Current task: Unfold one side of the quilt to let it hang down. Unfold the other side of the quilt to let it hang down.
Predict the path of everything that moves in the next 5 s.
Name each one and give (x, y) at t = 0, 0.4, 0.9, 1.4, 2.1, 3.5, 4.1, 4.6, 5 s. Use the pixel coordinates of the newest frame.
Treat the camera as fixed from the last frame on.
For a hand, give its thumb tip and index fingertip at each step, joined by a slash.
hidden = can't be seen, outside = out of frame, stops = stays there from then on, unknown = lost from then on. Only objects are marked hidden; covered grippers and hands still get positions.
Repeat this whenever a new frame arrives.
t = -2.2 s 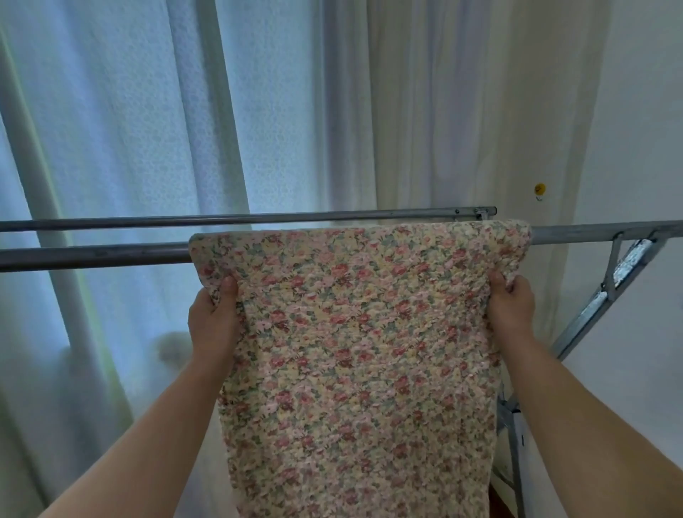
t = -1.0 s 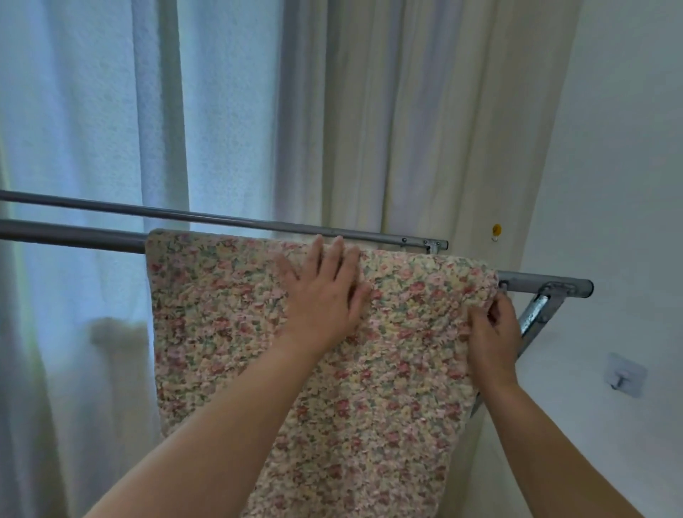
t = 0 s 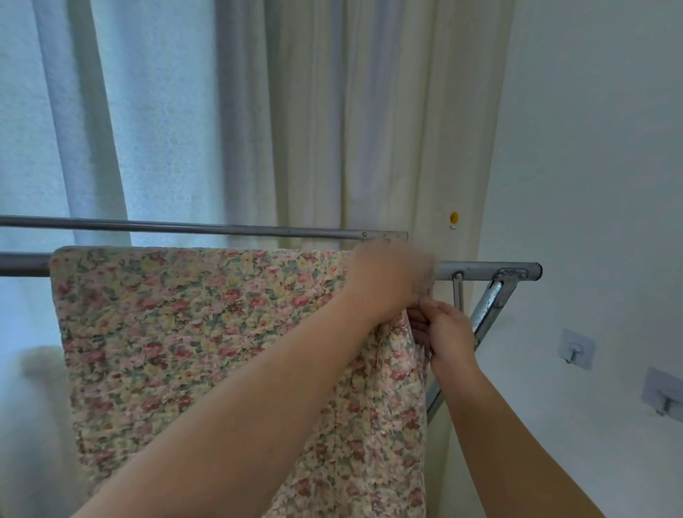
floral patchwork quilt: (240, 352) (272, 381) (281, 385) (270, 364) (258, 370) (245, 381) (209, 371) (190, 374) (169, 368)
left hand: (409, 271)/(431, 246) (376, 267)/(400, 247) (373, 276)/(376, 258) (331, 276)/(333, 251) (311, 280)/(316, 244) (224, 278)/(243, 249) (180, 257)/(183, 243) (106, 246)/(135, 232) (128, 248)/(142, 238)
right hand: (420, 297)/(410, 305) (422, 299)/(412, 307) (388, 244)/(388, 258) (388, 244)/(391, 262) (316, 232)/(326, 254) (299, 238)/(310, 257) (262, 239)/(274, 265) (262, 239)/(278, 264) (159, 238)/(182, 263)

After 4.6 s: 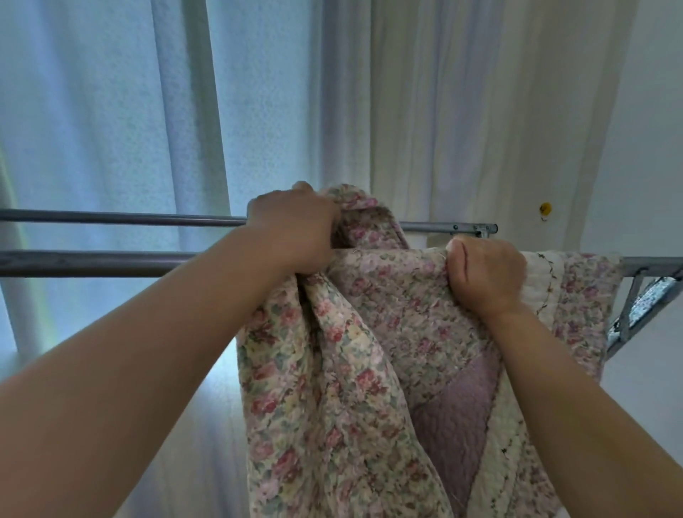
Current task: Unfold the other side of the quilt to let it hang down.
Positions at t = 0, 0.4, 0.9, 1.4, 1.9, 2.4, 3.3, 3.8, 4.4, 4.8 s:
floral patchwork quilt: (406, 374) (390, 368) (374, 369) (365, 373) (339, 382) (332, 388) (276, 397) (241, 388) (226, 395) (183, 397)
left hand: (320, 245)/(334, 231) (336, 247)/(336, 236) (296, 237)/(296, 232) (252, 246)/(256, 241) (260, 236)/(262, 227) (212, 235)/(214, 226) (193, 242)/(180, 241) (152, 219)/(164, 214) (66, 229)/(81, 225) (98, 234)/(68, 238)
right hand: (460, 236)/(462, 261) (365, 237)/(375, 261) (368, 235)/(378, 264) (364, 235)/(372, 265) (286, 247)/(295, 264) (285, 237)/(305, 269) (216, 249)/(230, 249) (205, 231)/(230, 263) (211, 233)/(232, 265) (122, 229)/(150, 254)

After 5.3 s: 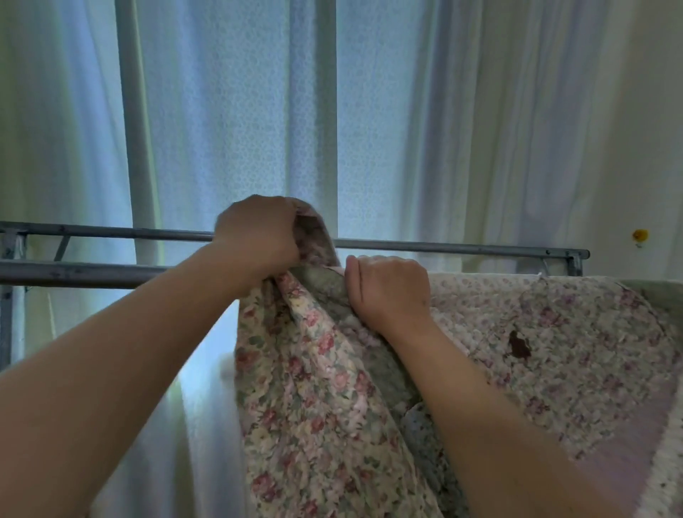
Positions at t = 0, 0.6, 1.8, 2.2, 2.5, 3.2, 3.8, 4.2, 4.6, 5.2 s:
floral patchwork quilt: (416, 395) (395, 409) (356, 416) (343, 416) (346, 403) (276, 417) (260, 421) (246, 414) (237, 414) (225, 417)
left hand: (292, 242)/(299, 233) (241, 255)/(233, 254) (173, 254)/(195, 240) (170, 263)/(196, 247) (172, 252)/(174, 236) (130, 232)/(110, 237) (105, 242)/(83, 241) (103, 248)/(63, 263) (52, 236)/(44, 253) (66, 240)/(38, 248)
right hand: (357, 253)/(368, 287) (336, 254)/(349, 274) (302, 253)/(318, 283) (295, 250)/(312, 269) (219, 253)/(248, 269) (228, 251)/(251, 284) (225, 251)/(254, 279) (133, 244)/(162, 273) (137, 245)/(153, 277) (135, 246)/(155, 280)

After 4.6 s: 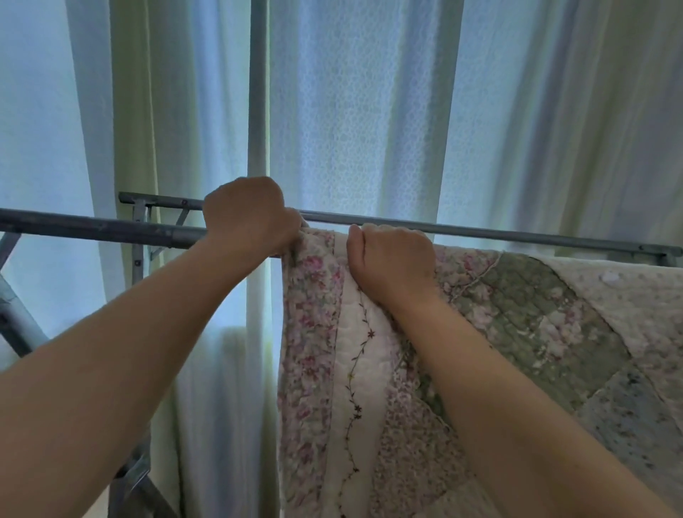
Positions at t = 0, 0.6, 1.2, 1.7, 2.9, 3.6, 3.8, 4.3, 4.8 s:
floral patchwork quilt: (486, 385) (478, 387) (466, 388) (451, 401) (444, 439) (447, 430) (445, 431) (435, 435) (426, 439)
left hand: (279, 211)/(272, 227) (286, 216)/(280, 222) (293, 251)/(252, 281) (291, 311)/(292, 317) (284, 298)/(285, 310) (274, 363)/(273, 380) (263, 373)/(267, 386) (275, 289)/(283, 297) (247, 265)/(257, 304)
right hand: (357, 224)/(369, 255) (360, 225)/(371, 258) (360, 225)/(370, 259) (323, 278)/(337, 247) (261, 369)/(275, 390) (253, 397)/(270, 427) (254, 395)/(268, 422) (263, 312)/(287, 333) (251, 331)/(259, 332)

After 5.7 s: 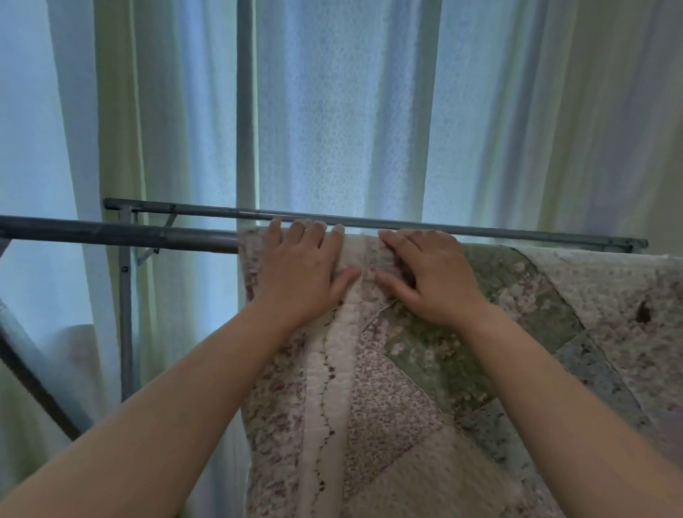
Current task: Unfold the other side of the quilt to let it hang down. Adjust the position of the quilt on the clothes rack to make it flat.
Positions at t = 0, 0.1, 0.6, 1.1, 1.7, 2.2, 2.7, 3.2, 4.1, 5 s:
floral patchwork quilt: (464, 385) (477, 383) (510, 374) (510, 376) (573, 376) (624, 375) (644, 368) outside outside outside
left hand: (356, 266)/(332, 230) (370, 262)/(338, 235) (449, 262)/(413, 245) (457, 259)/(418, 244) (575, 264)/(513, 253) (661, 270)/(586, 256) outside/(645, 261) outside outside outside
right hand: (376, 272)/(383, 234) (402, 270)/(405, 235) (462, 274)/(461, 241) (490, 269)/(489, 243) (583, 276)/(568, 245) (661, 281)/(646, 253) outside outside outside outside

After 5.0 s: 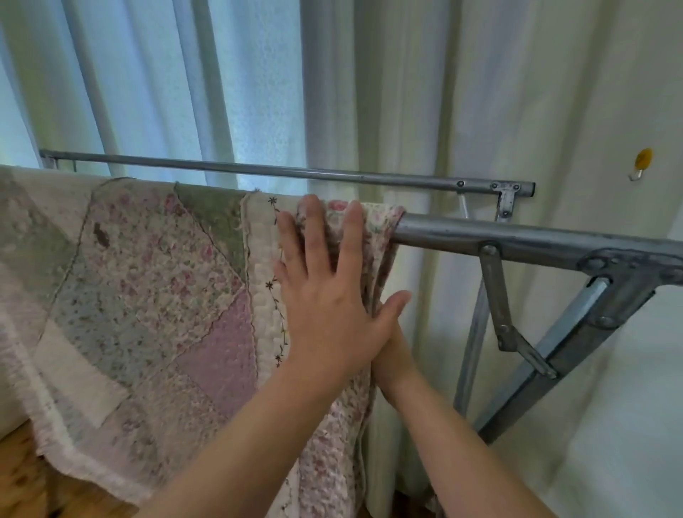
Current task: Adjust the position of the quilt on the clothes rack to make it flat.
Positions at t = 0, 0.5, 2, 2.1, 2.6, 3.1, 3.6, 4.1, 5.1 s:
floral patchwork quilt: (187, 331) (178, 350) (172, 352) (177, 353) (179, 351) (184, 349) (186, 354) (171, 358) (162, 358)
left hand: (406, 287)/(347, 203) (286, 381)/(310, 314) (352, 305)/(353, 252) (359, 309)/(356, 256) (354, 381)/(336, 405) (349, 400)/(332, 422) (362, 403)/(341, 407) (354, 333)/(357, 289) (347, 328)/(360, 287)
right hand: (346, 303)/(325, 298) (359, 316)/(352, 314) (376, 246)/(365, 255) (366, 255)/(352, 263) (367, 290)/(365, 311) (370, 358)/(375, 375) (363, 368)/(367, 384) (374, 299)/(371, 319) (363, 282)/(351, 278)

